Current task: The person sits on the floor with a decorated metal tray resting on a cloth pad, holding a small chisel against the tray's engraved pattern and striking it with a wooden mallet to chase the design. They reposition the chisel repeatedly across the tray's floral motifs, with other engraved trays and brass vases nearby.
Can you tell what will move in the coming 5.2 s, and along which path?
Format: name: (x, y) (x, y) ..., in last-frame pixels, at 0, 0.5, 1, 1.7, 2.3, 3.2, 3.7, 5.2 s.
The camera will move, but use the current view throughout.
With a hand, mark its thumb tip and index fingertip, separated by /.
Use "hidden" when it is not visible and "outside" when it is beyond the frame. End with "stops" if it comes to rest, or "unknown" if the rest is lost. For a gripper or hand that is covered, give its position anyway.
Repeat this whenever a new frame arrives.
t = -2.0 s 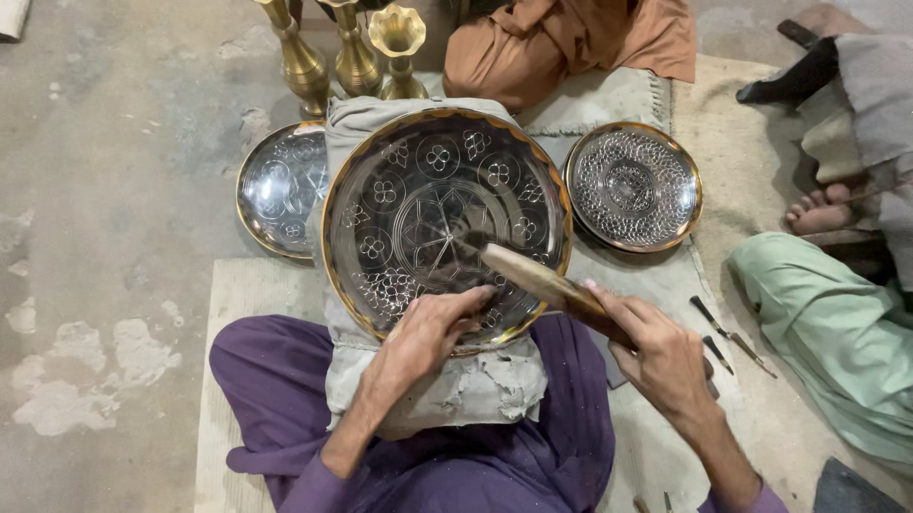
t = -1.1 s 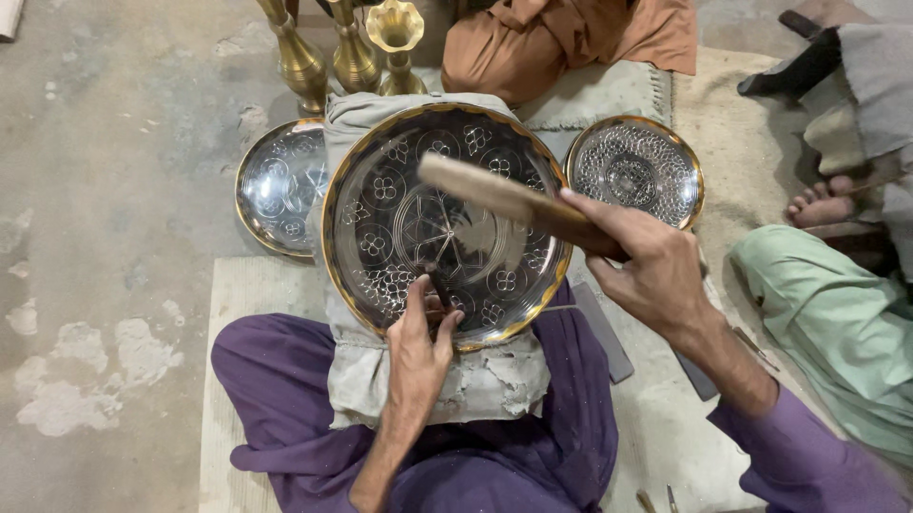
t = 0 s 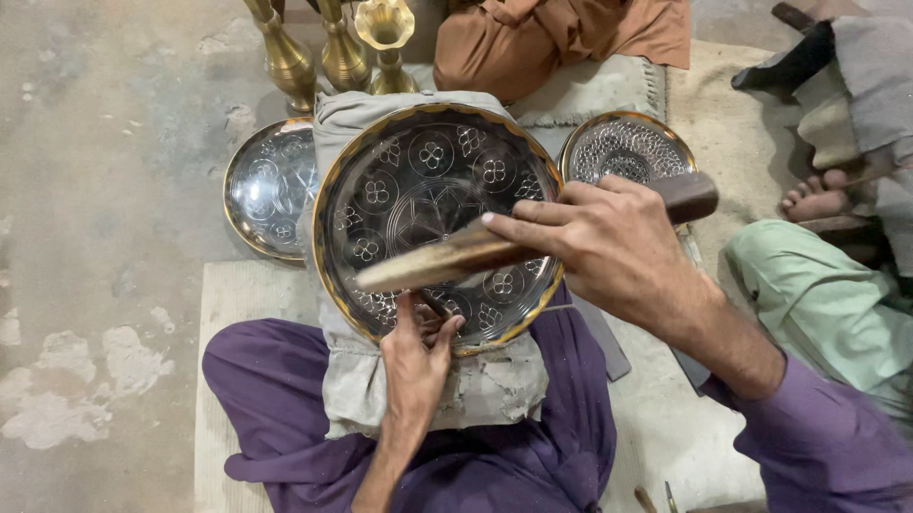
wooden mallet stick: (539, 237) (586, 250) (594, 253) (652, 328) (628, 357) (592, 358) (603, 358) (626, 377)
small metal chisel: (432, 305) (462, 288) (467, 290) (503, 317) (508, 323) (495, 307) (512, 319) (519, 330)
left hand: (454, 318)/(424, 288) (467, 316)/(455, 277) (469, 317)/(470, 274) (482, 334)/(512, 299) (484, 337)/(521, 311) (488, 332)/(513, 289) (494, 336)/(521, 302) (485, 329)/(523, 316)
right hand: (548, 232)/(492, 217) (609, 257)/(556, 224) (628, 304)/(614, 235) (613, 365)/(636, 328) (602, 392)/(630, 358) (591, 407)/(613, 360) (622, 402)/(623, 350) (610, 395)/(643, 364)

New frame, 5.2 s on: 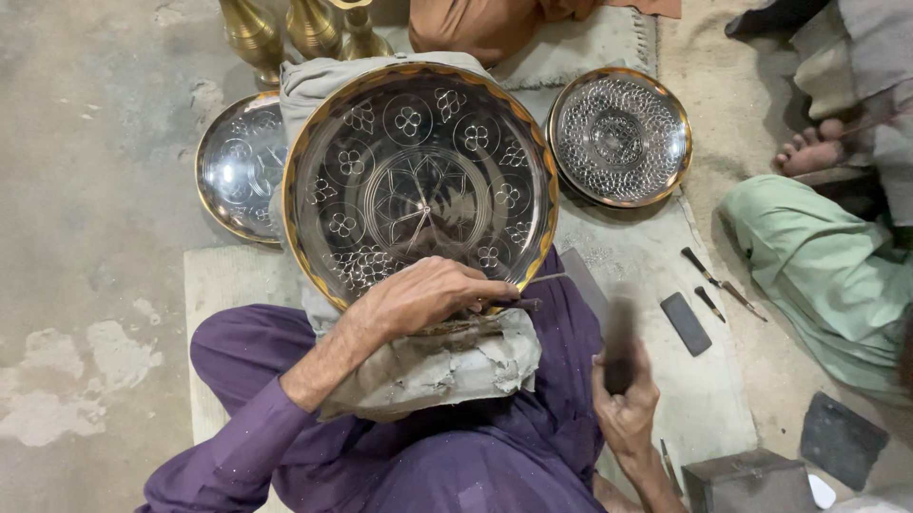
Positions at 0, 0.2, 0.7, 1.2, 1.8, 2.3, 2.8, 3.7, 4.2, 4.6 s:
wooden mallet stick: (621, 342) (642, 332) (640, 309) (584, 310) (559, 212) (544, 209) (524, 198) (595, 260) (584, 293) (623, 313)
small metal chisel: (511, 302) (508, 297) (501, 287) (475, 265) (434, 260) (439, 261) (440, 260) (470, 264) (486, 276) (489, 254)
left hand: (476, 303)/(515, 288) (478, 304)/(512, 281) (475, 304)/(507, 269) (456, 295)/(483, 248) (453, 281)/(430, 245) (450, 286)/(429, 245) (453, 286)/(433, 246) (466, 291)/(468, 247) (469, 302)/(492, 260) (470, 286)/(491, 238)
right hand: (605, 361)/(638, 329) (604, 357)/(635, 334) (596, 346)/(622, 313) (610, 355)/(608, 299) (584, 239)/(555, 182) (572, 220)/(509, 173) (578, 233)/(526, 170) (613, 282)/(582, 227) (586, 331)/(597, 277) (575, 364)/(611, 318)

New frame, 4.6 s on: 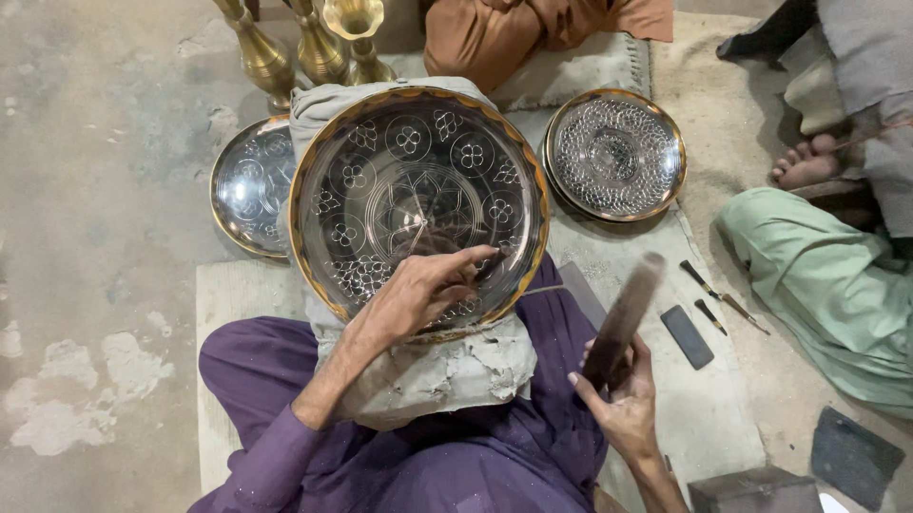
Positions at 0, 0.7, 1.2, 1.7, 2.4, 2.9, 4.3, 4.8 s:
wooden mallet stick: (622, 325) (610, 292) (573, 320) (568, 276) (547, 273) (572, 223) (556, 246) (569, 272)
small metal chisel: (488, 266) (504, 299) (503, 303) (490, 281) (480, 278) (433, 268) (460, 268) (473, 270)
left hand: (470, 297)/(489, 251) (479, 310)/(513, 287) (480, 304)/(513, 290) (472, 300)/(497, 265) (454, 300)/(484, 258) (453, 285)/(425, 256) (456, 291)/(451, 252) (457, 297)/(471, 252)
right hand: (575, 377)/(611, 330) (576, 354)/(595, 345) (579, 365)/(592, 346) (586, 335)/(600, 311) (580, 333)/(583, 287) (588, 281)/(599, 223) (608, 268)/(567, 218) (616, 303)/(591, 253)

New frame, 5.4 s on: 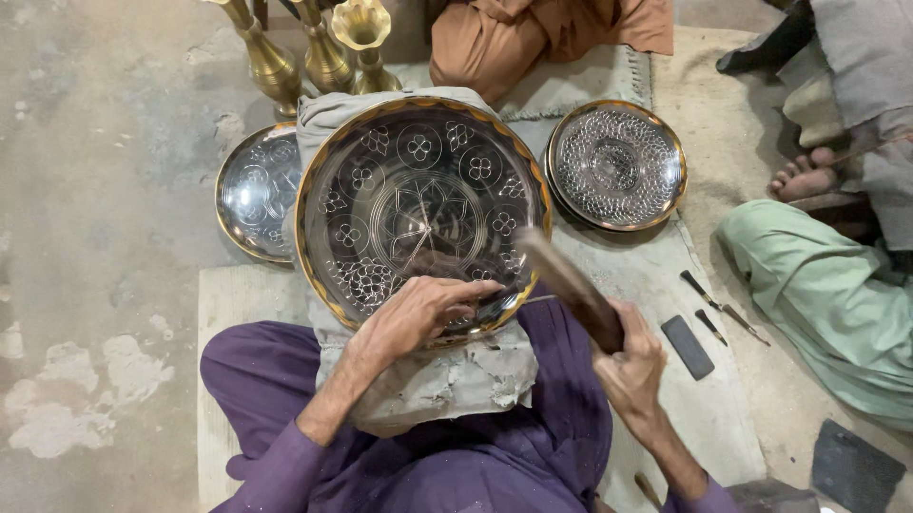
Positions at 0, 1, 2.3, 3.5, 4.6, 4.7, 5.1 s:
wooden mallet stick: (576, 294) (578, 252) (516, 229) (524, 227) (621, 280) (587, 316) (631, 331)
small metal chisel: (492, 296) (433, 281) (425, 292) (456, 273) (491, 293) (491, 290) (463, 261)
left hand: (462, 318)/(500, 283) (445, 306)/(422, 266) (447, 305)/(415, 281) (461, 305)/(449, 262) (471, 317)/(494, 279) (461, 318)/(494, 275) (462, 292)/(460, 247)
right hand: (604, 335)/(610, 298) (590, 302)/(608, 257) (528, 231)/(479, 196) (562, 256)/(539, 199) (589, 317)/(602, 291) (600, 343)/(598, 299) (545, 362)/(554, 350)

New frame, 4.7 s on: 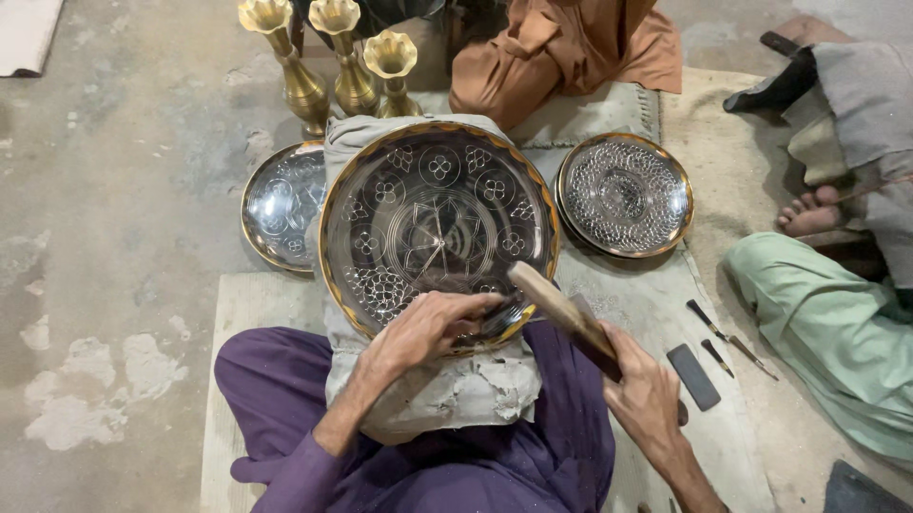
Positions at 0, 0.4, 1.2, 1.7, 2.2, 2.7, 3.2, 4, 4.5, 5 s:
wooden mallet stick: (592, 339) (637, 357) (587, 308) (586, 309) (566, 322) (566, 307) (541, 278) (512, 235) (498, 251) (500, 255)
small metal chisel: (498, 308) (472, 278) (499, 304) (507, 303) (506, 308) (496, 294) (480, 288) (441, 283) (441, 289) (454, 284)
left hand: (468, 334)/(501, 292) (470, 308)/(470, 265) (481, 323)/(510, 287) (485, 320)/(515, 289) (482, 319)/(515, 295) (464, 312)/(498, 279) (464, 314)/(482, 273) (455, 303)/(436, 272) (454, 303)/(431, 273) (456, 299)/(445, 263)
right hand: (605, 366)/(604, 323) (549, 384)/(559, 372) (605, 351)/(615, 324) (602, 365)/(612, 331) (588, 361)/(593, 331) (597, 350)/(591, 312) (582, 327)/(571, 280) (573, 278)/(553, 217) (551, 258)/(492, 221) (562, 277)/(518, 230)

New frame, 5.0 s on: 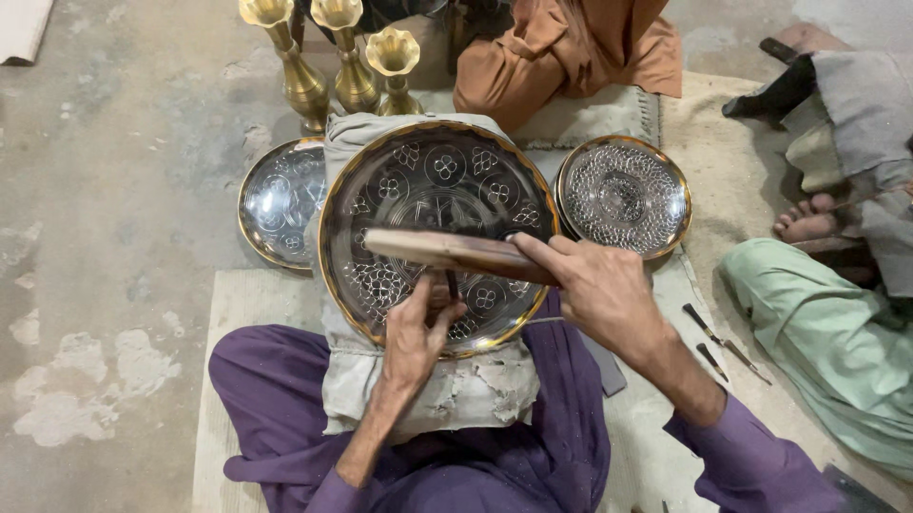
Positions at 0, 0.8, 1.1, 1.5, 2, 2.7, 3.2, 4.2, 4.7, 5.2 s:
wooden mallet stick: (499, 256) (467, 213) (529, 251) (542, 234) (590, 285) (616, 329) (620, 311) (544, 277) (526, 262) (525, 247)
small metal chisel: (452, 285) (441, 277) (459, 276) (476, 274) (499, 291) (502, 303) (499, 300) (478, 281) stops
left hand: (453, 300)/(444, 263) (452, 296)/(436, 264) (462, 295)/(456, 259) (471, 297)/(476, 257) (478, 315)/(502, 279) (474, 316)/(513, 293) (475, 315)/(507, 291) (467, 302)/(480, 263) (465, 303)/(470, 261) (461, 306)/(464, 267)
right hand: (561, 280)/(518, 231) (540, 260)/(505, 192) (579, 267)/(549, 224) (586, 286)/(585, 240) (590, 333)/(600, 309) (583, 357)/(596, 343) (590, 353)/(600, 340) (594, 313)/(585, 271) (587, 298)/(565, 258) (573, 305)/(560, 259)

